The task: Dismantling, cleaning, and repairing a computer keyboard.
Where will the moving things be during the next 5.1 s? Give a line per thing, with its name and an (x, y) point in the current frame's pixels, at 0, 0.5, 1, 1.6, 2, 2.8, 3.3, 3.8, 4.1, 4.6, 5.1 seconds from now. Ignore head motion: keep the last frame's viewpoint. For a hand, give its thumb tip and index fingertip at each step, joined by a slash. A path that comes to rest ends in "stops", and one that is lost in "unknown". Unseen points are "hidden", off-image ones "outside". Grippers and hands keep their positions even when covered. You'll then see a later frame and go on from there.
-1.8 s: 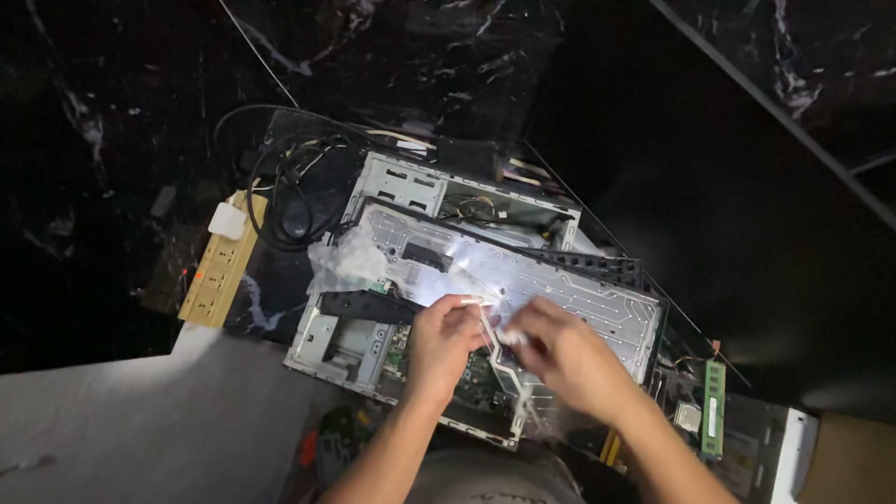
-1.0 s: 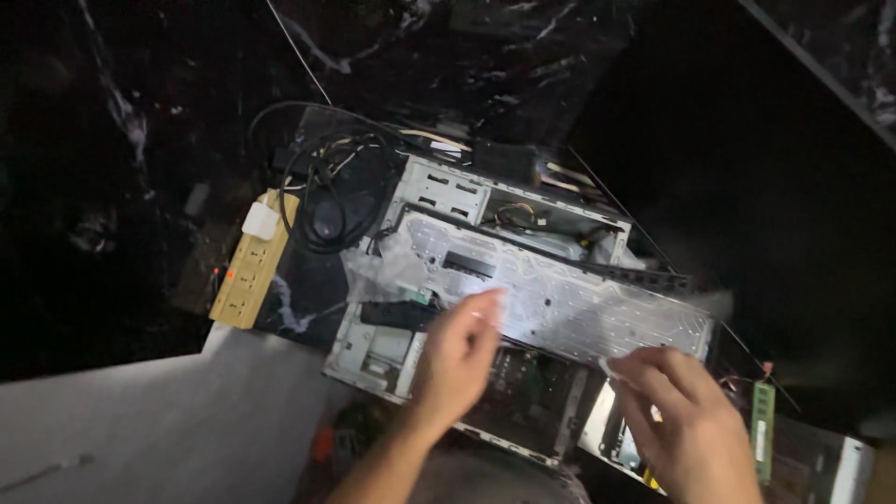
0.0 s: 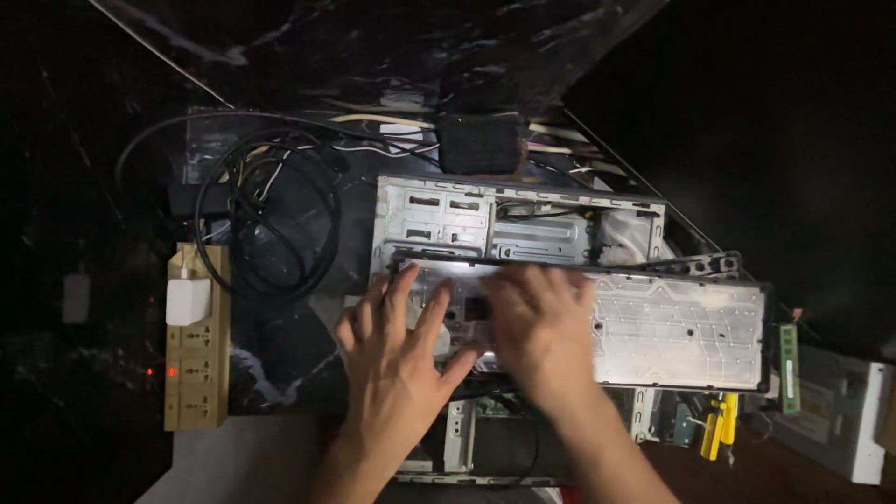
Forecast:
small white wipe: (569, 368) (518, 346) hidden hidden hidden (733, 352) (482, 290) (473, 326) (632, 322) (730, 356) (768, 386)
left hand: (474, 353)/(444, 283) (465, 340)/(452, 278) (463, 343)/(459, 278) (537, 377)/(543, 332) (532, 373)/(538, 331) (549, 384)/(545, 330) (557, 409)/(553, 363) (558, 423)/(551, 372) (500, 426)/(500, 383) (484, 365)/(483, 325) (739, 410)/(723, 324)
right hand: (505, 298)/(488, 284) (520, 370)/(499, 347) (524, 378)/(514, 348) (627, 373)/(635, 361) (592, 331)/(606, 318) (711, 327)/(713, 311) (500, 317)/(469, 291) (494, 341)/(471, 324) (634, 334)/(636, 323) (720, 405)/(717, 377) (801, 383)/(779, 375)

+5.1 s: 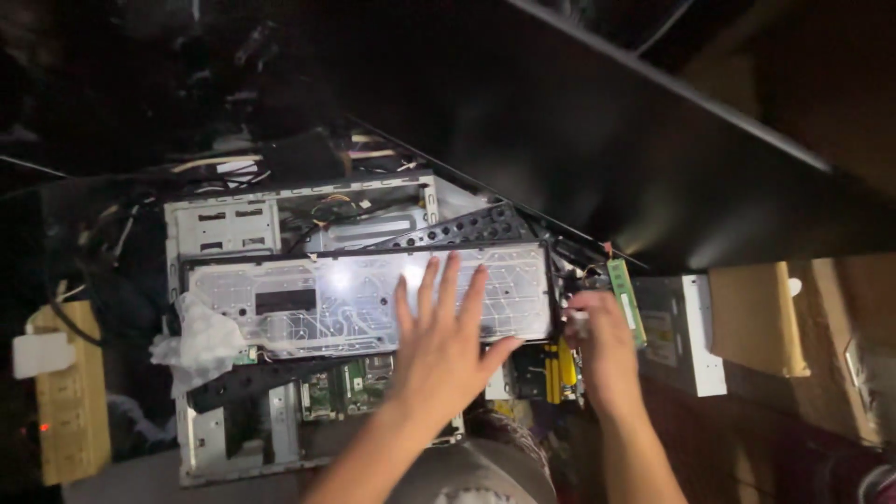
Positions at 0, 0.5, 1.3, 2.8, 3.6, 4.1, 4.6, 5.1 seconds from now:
clear keyboard circuit membrane: (371, 300) (376, 302) (338, 335) (333, 325) (344, 331) (350, 317) (343, 318) (351, 325)
small white wipe: (574, 316) hidden hidden hidden hidden hidden hidden (540, 295)
left hand: (520, 340)/(481, 267) (548, 334)/(499, 239) (217, 418)/(114, 414) (346, 389)/(356, 344) (356, 376)/(340, 323) (345, 378)/(332, 336) (359, 386)/(365, 383) (351, 449)/(361, 441)
right hand: (599, 306)/(580, 305) (554, 312)/(546, 319) (518, 338)/(506, 317) (449, 292)/(440, 267) (526, 269)/(526, 254) (492, 305)/(506, 255) (469, 367)/(470, 362) (540, 304)/(544, 287)

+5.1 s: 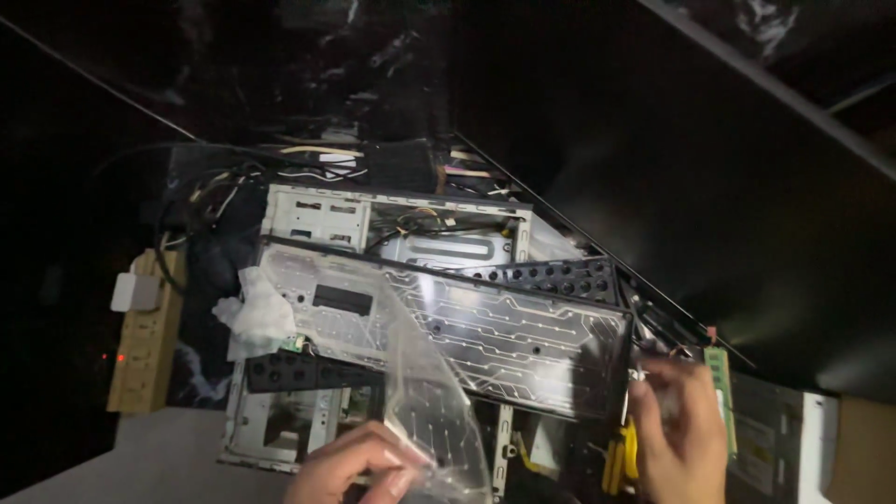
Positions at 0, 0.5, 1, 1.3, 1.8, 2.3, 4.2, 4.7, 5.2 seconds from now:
clear keyboard circuit membrane: (427, 343) (439, 361) (409, 381) (409, 404) (414, 414) (416, 415) hidden hidden (400, 413)
small black brush: hidden hidden hidden hidden hidden hidden hidden (223, 307) (512, 321)
left hand: (402, 474)/(412, 469) (419, 436)/(417, 438) (429, 462)/(435, 423) (387, 457)/(392, 448) (409, 486)/(421, 476) (407, 502)/(427, 489) unknown
right hand: (637, 386)/(644, 367) (573, 402)/(583, 367) outside outside (588, 452)/(604, 442) (594, 448)/(608, 437) (272, 276)/(264, 268) (244, 302)/(242, 298) (515, 340)/(512, 334)

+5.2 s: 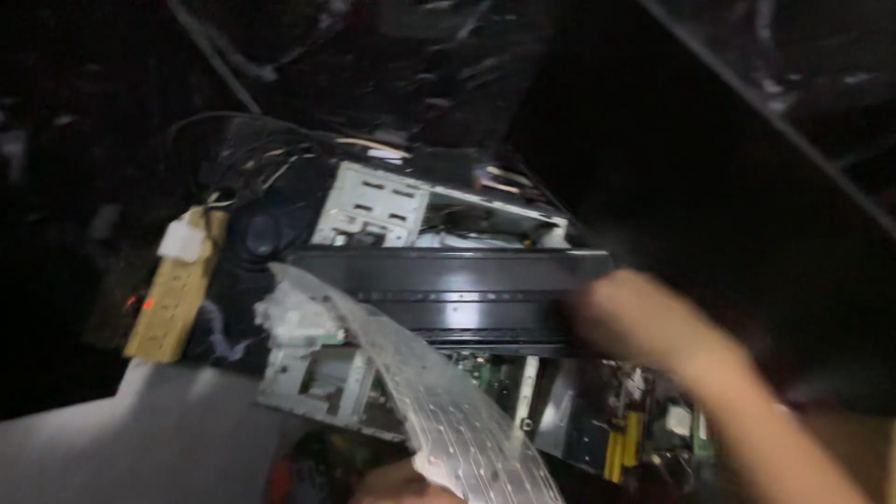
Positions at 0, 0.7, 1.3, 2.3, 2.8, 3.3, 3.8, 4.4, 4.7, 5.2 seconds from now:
clear keyboard circuit membrane: (434, 392) (493, 271) (458, 318) (495, 284) (547, 295) (497, 318) (487, 317) (520, 308) (498, 296) (498, 296)
small black brush: (567, 311) (785, 350) (628, 264) (548, 290) (805, 374) (637, 314) (521, 298) (567, 320) (589, 330) (621, 334)
left hand: (462, 489)/(481, 461) (573, 331)/(590, 249) (490, 370)/(500, 356) (504, 317)/(515, 308) (578, 284)/(571, 237) (494, 322)/(508, 298) (478, 322)/(500, 289) (578, 228)/(606, 205) (482, 276)/(489, 251) (472, 321)/(476, 282)
right hand: (569, 328)/(565, 323) (777, 354)/(785, 341) (608, 290)/(609, 276) (583, 315)/(581, 299) (807, 380)/(813, 373) (635, 343)/(624, 326) (593, 330)/(580, 317) (694, 486)/(718, 479) (603, 359)/(580, 333) (623, 332)/(615, 343)

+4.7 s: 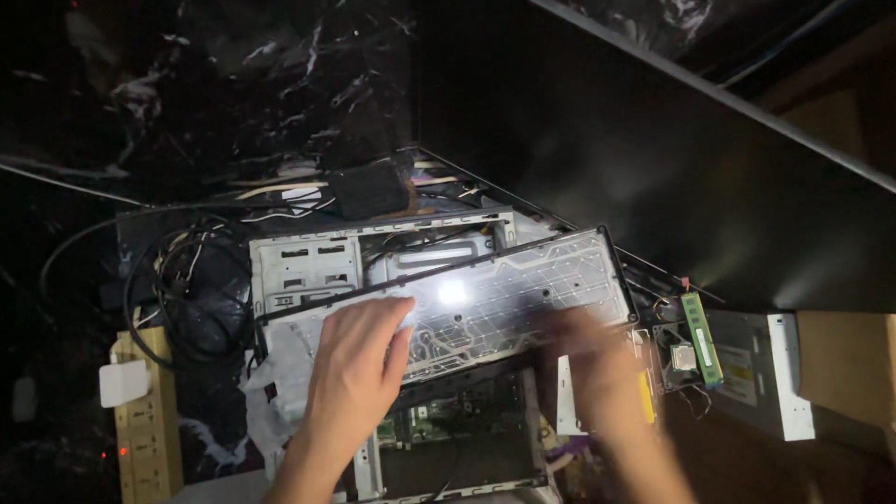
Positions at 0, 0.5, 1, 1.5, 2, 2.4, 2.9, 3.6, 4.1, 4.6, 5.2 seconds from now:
clear keyboard circuit membrane: (445, 319) (445, 319) (445, 319) (450, 317) (505, 298) (519, 302) (448, 334) stops
black keyboard base tray: (445, 322) (445, 322) (445, 322) (450, 320) (491, 303) (505, 307) (447, 346) stops
translucent rubber dome sheet: (277, 392) (277, 392) (277, 392) (277, 392) (277, 392) (277, 392) (277, 392) (277, 392) (282, 395) (154, 458) (391, 381)
small black brush: (543, 325) (577, 311) (707, 368) (657, 343) (642, 395) (635, 405) hidden hidden hidden hidden hidden
left hand: (411, 326)/(409, 296) (424, 369)/(411, 328) (609, 320)/(583, 226) (590, 287)/(575, 239) (555, 295)/(531, 233) (557, 284)/(545, 246) (541, 410)/(530, 370) (281, 484)/(228, 468) (218, 432)/(232, 418) (265, 486)/(256, 468) (414, 481)/(386, 435)
right hand: (566, 349)/(536, 332) (578, 310)/(575, 321) (722, 388)/(727, 376) (679, 369)/(677, 359) (659, 432)/(661, 410) (640, 411)/(649, 396) (703, 374)/(690, 360) (553, 414)/(540, 395) (534, 419)/(533, 399) (388, 457)/(370, 410) (552, 355)/(452, 330)

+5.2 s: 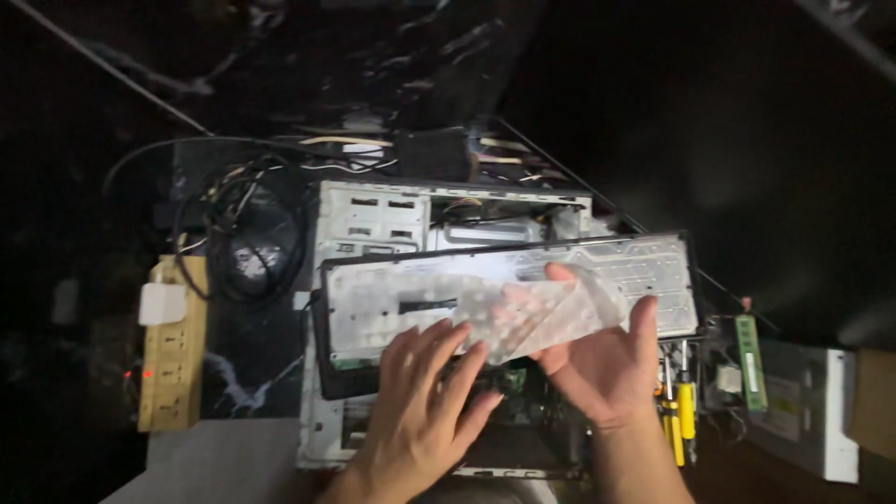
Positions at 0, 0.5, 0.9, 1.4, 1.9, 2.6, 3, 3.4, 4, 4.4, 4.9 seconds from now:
translucent rubber dome sheet: (476, 311) (531, 316) (501, 326) (522, 335) (516, 332) (507, 342) (551, 324) (483, 326) (508, 313) (486, 326) (485, 353)
left hand: (497, 402)/(484, 351) (582, 362)/(567, 333) (607, 397)/(646, 390) (664, 459)/(654, 399) (664, 341)/(654, 295) (681, 389)/(679, 371) (594, 413)/(596, 376) (581, 391)/(580, 364) (558, 401)/(556, 385) (542, 424)/(541, 402) (552, 438)/(554, 410)
right hand: (661, 303)/(549, 271) (564, 382)/(571, 286) (737, 288)/(621, 269) (744, 282)/(625, 269) (695, 337)/(643, 306) (666, 401)/(669, 392) (622, 473)/(632, 439) (838, 483)/(844, 458) (613, 368)/(605, 344) (594, 353)/(583, 334) (643, 436)/(635, 420)

